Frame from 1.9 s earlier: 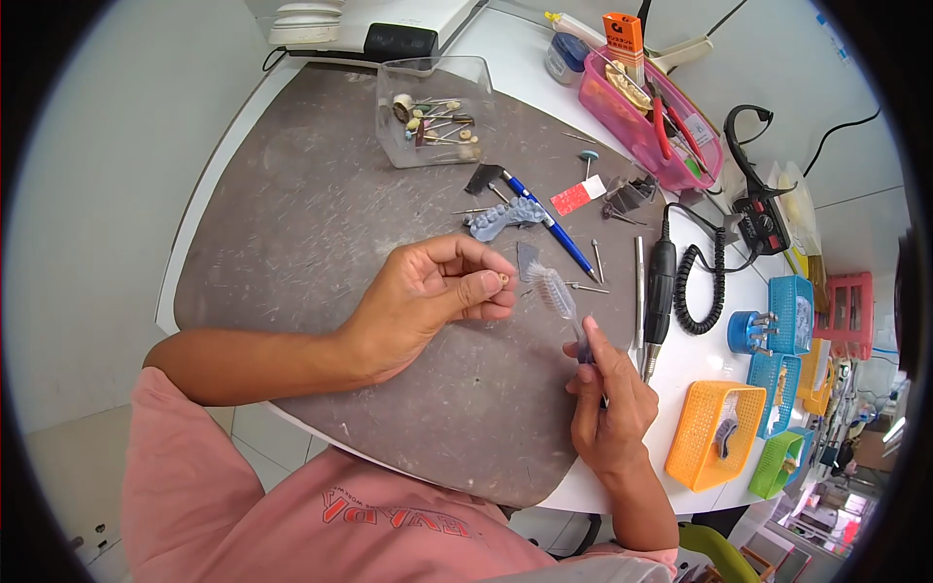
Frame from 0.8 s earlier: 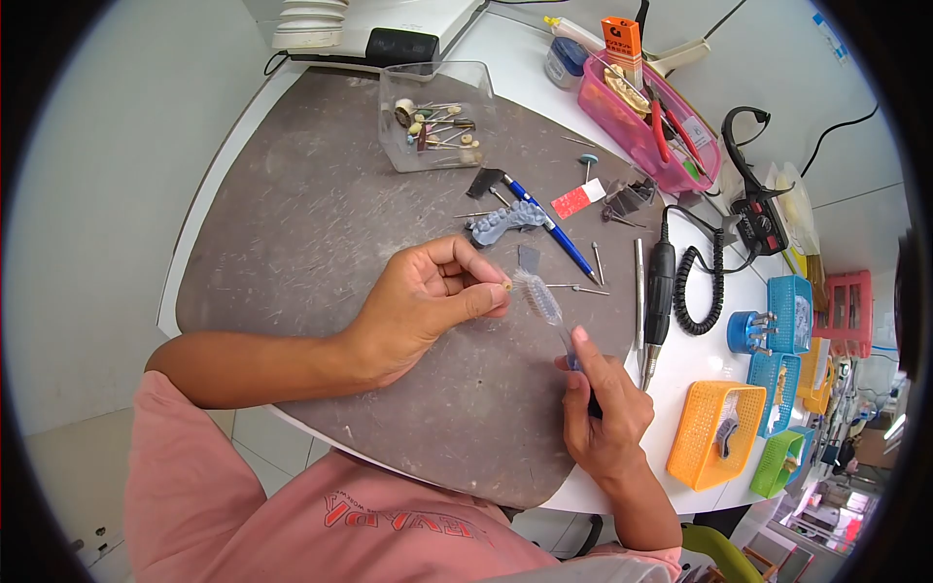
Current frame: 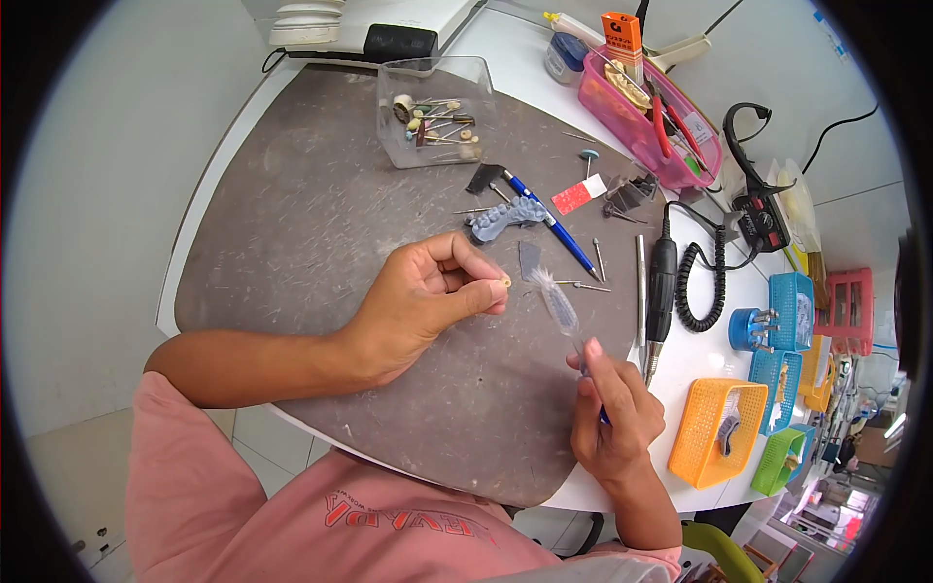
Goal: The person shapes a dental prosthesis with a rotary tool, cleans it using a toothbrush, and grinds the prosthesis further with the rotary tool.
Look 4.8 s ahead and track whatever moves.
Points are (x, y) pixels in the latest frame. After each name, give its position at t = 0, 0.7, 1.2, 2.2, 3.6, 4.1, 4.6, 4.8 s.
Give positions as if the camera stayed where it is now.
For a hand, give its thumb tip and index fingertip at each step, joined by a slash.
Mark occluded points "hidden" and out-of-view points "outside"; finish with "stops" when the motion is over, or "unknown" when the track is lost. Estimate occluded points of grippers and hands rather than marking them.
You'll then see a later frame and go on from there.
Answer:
small tooth-colored dental crown: (506, 280) (506, 278) (503, 279) hidden hidden hidden (494, 245) (497, 252)
blue and clear toothbrush: (582, 350) (587, 353) (562, 342) (552, 338) (550, 340) (567, 351) (554, 334) (557, 327)
right hand: (583, 375)/(581, 333) (584, 374)/(585, 332) (581, 373)/(570, 327) (566, 374)/(560, 325) (573, 378)/(561, 329) (580, 382)/(576, 338) (570, 374)/(564, 322) (573, 369)/(562, 316)

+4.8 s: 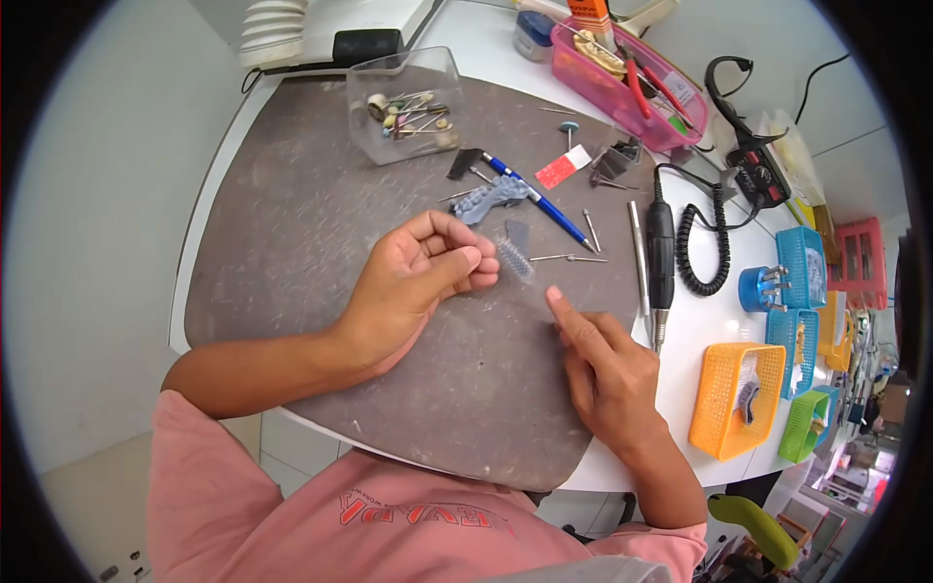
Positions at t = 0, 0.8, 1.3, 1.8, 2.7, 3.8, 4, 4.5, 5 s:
small tooth-colored dental crown: (478, 232) (494, 259) (504, 276) hidden hidden hidden hidden hidden hidden
blue and clear toothbrush: (551, 302) (572, 297) (578, 326) (548, 328) (553, 319) stops
left hand: (478, 250)/(473, 238) (475, 254)/(489, 243) (495, 285)/(505, 271) (488, 271)/(507, 255) (489, 258)/(493, 244) (489, 259)/(491, 242) (488, 257)/(491, 242) (487, 254)/(493, 243) (483, 241)/(488, 227)
right hand: (574, 344)/(552, 290) (582, 322)/(579, 272) (582, 347)/(580, 302) (571, 356)/(551, 306) (576, 352)/(562, 299) stops

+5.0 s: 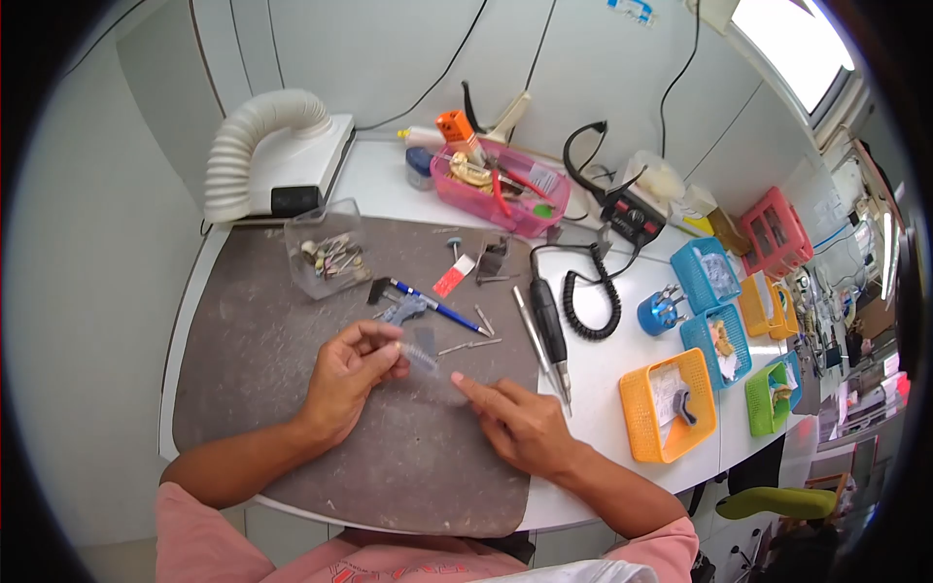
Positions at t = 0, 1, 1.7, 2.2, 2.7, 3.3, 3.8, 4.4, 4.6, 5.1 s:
blue and clear toothbrush: (456, 385) (459, 387) (596, 417) (641, 538) (633, 571) outside outside (535, 575) (517, 578) (516, 577)
left hand: (394, 344)/(397, 334) (401, 355)/(406, 346) (401, 346)/(406, 345) (406, 350)/(411, 350) stops
right hand: (484, 408)/(459, 369) (486, 406)/(454, 372) (554, 447)/(530, 453) outside outside outside outside outside outside outside

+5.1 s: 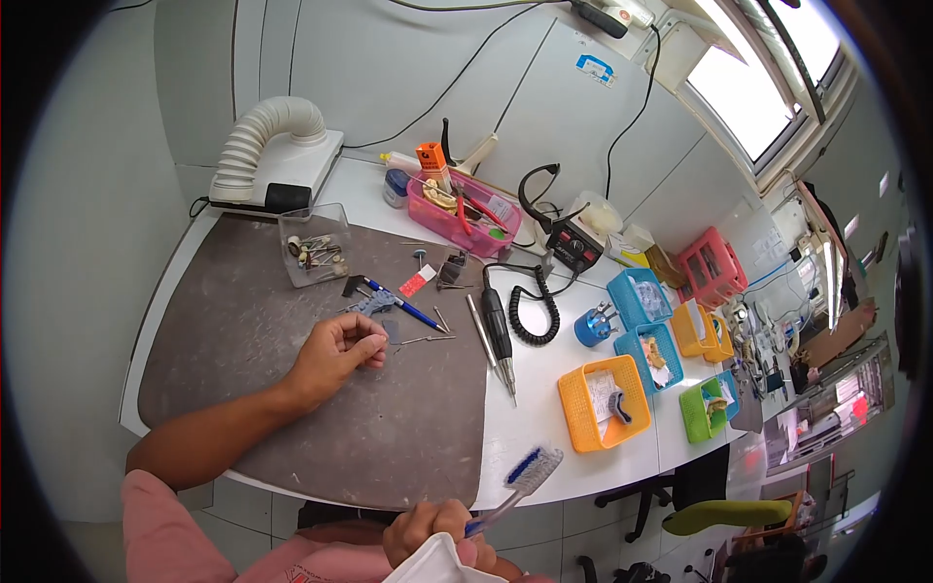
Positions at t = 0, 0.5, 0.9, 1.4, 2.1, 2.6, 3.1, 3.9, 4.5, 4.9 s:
small tooth-colored dental crown: (385, 338) (385, 338) (386, 339) (385, 338) (385, 342) (386, 342) hidden hidden (391, 314) (393, 318)
blue and clear toothbrush: (483, 520) (484, 513) (500, 509) (617, 502) (653, 532) (686, 549) (469, 354) (442, 331) (445, 346) (435, 349)
right hand: (460, 552)/(442, 561) (473, 543)/(454, 551) (489, 537)/(469, 547) (610, 541)/(561, 555) outside (696, 579)/outside (464, 373)/(471, 350) (462, 363)/(457, 325) (459, 363)/(449, 328) (460, 367)/(447, 328)

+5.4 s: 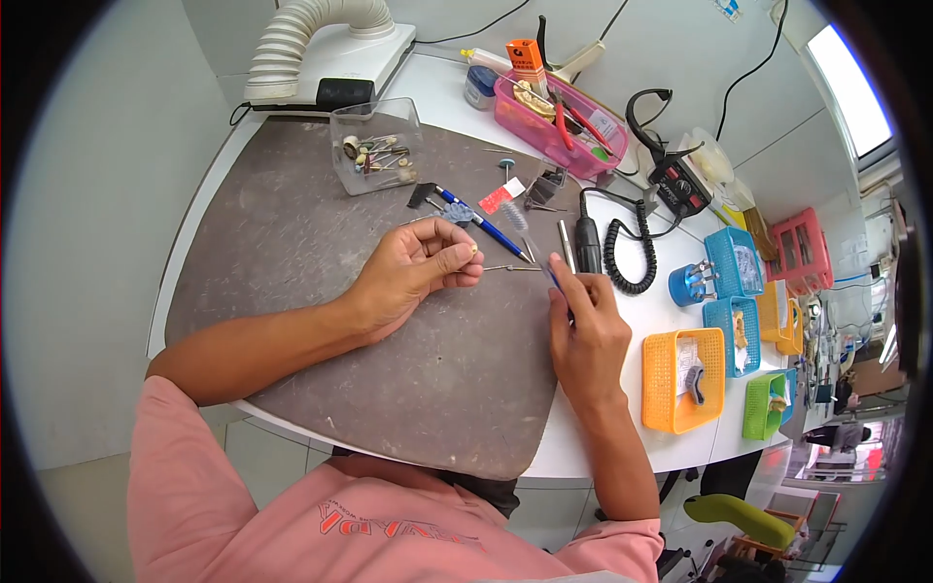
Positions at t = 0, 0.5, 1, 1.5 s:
blue and clear toothbrush: (544, 265) (527, 276) stops
black rotary handpiece with coiled cord: (589, 258) (590, 269) (657, 294) (581, 327)
right hand: (557, 291)/(557, 254) (582, 291)/(611, 312) (603, 264)/(596, 280) (497, 261)/(500, 248)

